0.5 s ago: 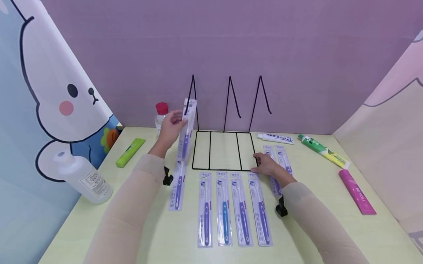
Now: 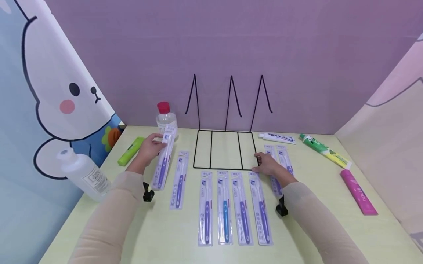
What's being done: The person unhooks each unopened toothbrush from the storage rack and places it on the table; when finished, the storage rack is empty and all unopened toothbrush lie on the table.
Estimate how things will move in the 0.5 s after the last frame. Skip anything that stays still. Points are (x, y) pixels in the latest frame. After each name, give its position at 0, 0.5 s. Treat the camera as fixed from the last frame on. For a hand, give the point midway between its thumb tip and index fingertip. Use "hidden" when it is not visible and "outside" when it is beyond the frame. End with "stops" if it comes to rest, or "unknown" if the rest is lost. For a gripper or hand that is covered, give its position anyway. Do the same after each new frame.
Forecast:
packaged purple toothbrush: (164, 158) (163, 169)
left hand: (163, 139) (162, 153)

